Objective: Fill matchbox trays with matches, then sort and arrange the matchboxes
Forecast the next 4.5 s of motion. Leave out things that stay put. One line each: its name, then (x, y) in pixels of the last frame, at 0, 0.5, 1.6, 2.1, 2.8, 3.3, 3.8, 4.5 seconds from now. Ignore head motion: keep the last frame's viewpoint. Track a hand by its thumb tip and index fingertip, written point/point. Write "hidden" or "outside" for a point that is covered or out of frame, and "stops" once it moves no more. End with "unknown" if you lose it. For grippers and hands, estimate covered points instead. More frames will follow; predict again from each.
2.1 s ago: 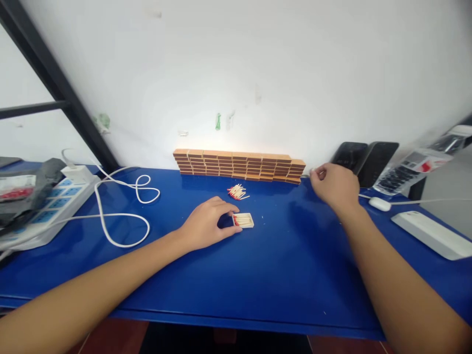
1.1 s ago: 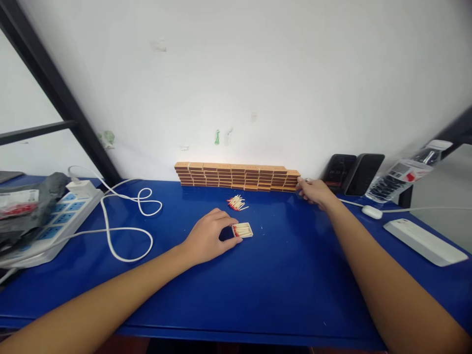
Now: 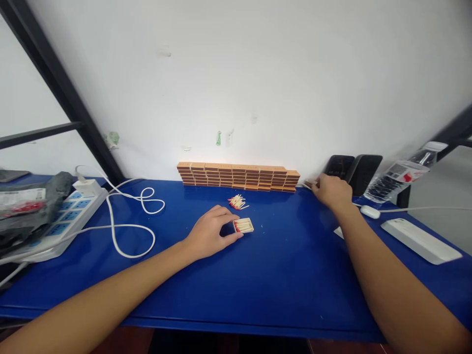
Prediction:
white matchbox tray full of matches: (243, 226) (241, 222) (235, 212) (234, 213) hidden hidden hidden hidden
orange matchbox sleeve: (310, 184) (266, 214) (250, 209) (247, 210) (290, 180) (303, 189) stops
white matchbox tray: (339, 232) (339, 232) (339, 232) (339, 232) (339, 232) (339, 232) (346, 232) (235, 227)
left hand: (242, 234)/(242, 220) (239, 228)/(239, 216) (235, 222)/(234, 211) (238, 225)/(235, 209) (240, 225)/(237, 208) (235, 221)/(238, 211) (234, 219)/(235, 214) (244, 239)/(238, 226)
right hand: (310, 184)/(318, 184) (272, 211)/(275, 213) (253, 218)/(249, 205) (247, 222)/(242, 206) (290, 190)/(290, 179) (305, 193)/(303, 190) (334, 228)/(343, 222) (242, 211)/(241, 208)

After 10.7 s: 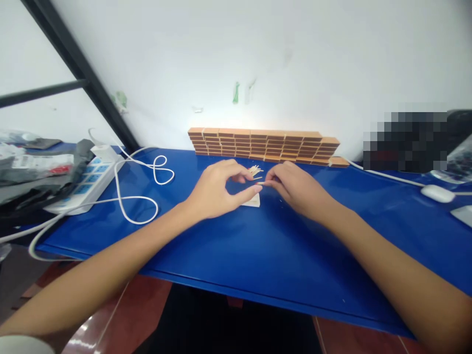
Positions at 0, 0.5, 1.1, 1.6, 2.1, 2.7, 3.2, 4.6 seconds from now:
red-tipped match: (260, 183) (253, 194) (251, 194) hidden hidden hidden hidden hidden
left hand: (263, 193)/(255, 187) (245, 207)/(245, 196) (247, 203)/(248, 191) (247, 204)/(248, 194) stops
right hand: (267, 182)/(268, 185) (258, 190)/(263, 195) (255, 192)/(257, 198) (263, 177)/(258, 174) (259, 180)/(261, 182) (261, 184)/(260, 187) (263, 184)/(262, 187) (262, 185)/(265, 188)

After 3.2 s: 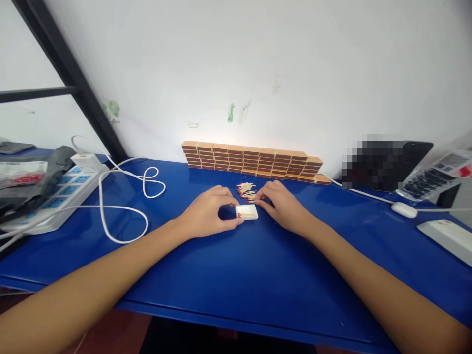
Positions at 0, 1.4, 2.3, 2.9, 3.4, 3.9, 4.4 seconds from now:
small bunch of red-tipped matches: (252, 202) (252, 201) (244, 214) hidden hidden hidden hidden
right hand: (257, 200)/(256, 203) (256, 201)/(258, 204) (251, 208)/(251, 213) (257, 201)/(257, 200) (255, 205)/(257, 208) (255, 200)/(257, 200) (255, 202)/(256, 202)

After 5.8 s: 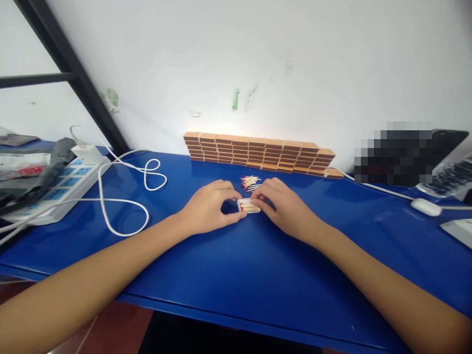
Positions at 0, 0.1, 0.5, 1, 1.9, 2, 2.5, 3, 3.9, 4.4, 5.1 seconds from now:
white matchbox tray: (249, 206) (249, 207) (250, 207) (249, 208) (249, 207) (248, 208) (250, 208) (249, 207) (247, 207) (250, 209) (252, 214)
small bunch of red-tipped matches: hidden (252, 191) (254, 193) (254, 193) (251, 200) (248, 205) hidden hidden hidden hidden hidden
right hand: (255, 199)/(255, 203) (259, 194)/(255, 194) (260, 192)/(257, 193) (260, 193)/(261, 197) (254, 197)/(255, 201) (250, 201)/(252, 206) (259, 191)/(257, 187) (260, 192)/(260, 196) (256, 194)/(258, 197) (263, 196)/(266, 201) (263, 200)/(267, 204)

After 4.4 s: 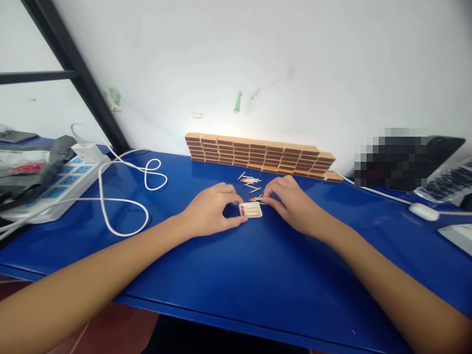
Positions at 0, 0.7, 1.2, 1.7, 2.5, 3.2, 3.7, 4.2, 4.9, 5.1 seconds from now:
white matchbox tray: (251, 209) (253, 215) (252, 214) (253, 215) (251, 209) (252, 212) (255, 223) (256, 221) (252, 212) (252, 213)
red-tipped match: (256, 199) (258, 203) (251, 211) hidden hidden hidden hidden hidden hidden hidden
red-tipped match: (255, 191) (255, 191) (255, 191) (255, 191) (255, 191) (255, 191) (255, 191) (256, 193) (253, 207) (251, 210)
left hand: (246, 218)/(246, 208) (248, 224)/(248, 211) (248, 222)/(247, 211) (248, 224)/(248, 211) (246, 219)/(245, 208) (247, 221)/(247, 210) (249, 231)/(250, 218) (250, 230)/(250, 218) (247, 221)/(247, 210) (247, 221)/(247, 211)
right hand: (264, 197)/(267, 201) (263, 201)/(267, 205) (258, 207)/(260, 212) (266, 200)/(268, 204) (268, 200)/(269, 207) (262, 201)/(257, 204) (262, 196)/(265, 200) (262, 192)/(266, 196) (260, 204)/(263, 208) (259, 205)/(261, 209)

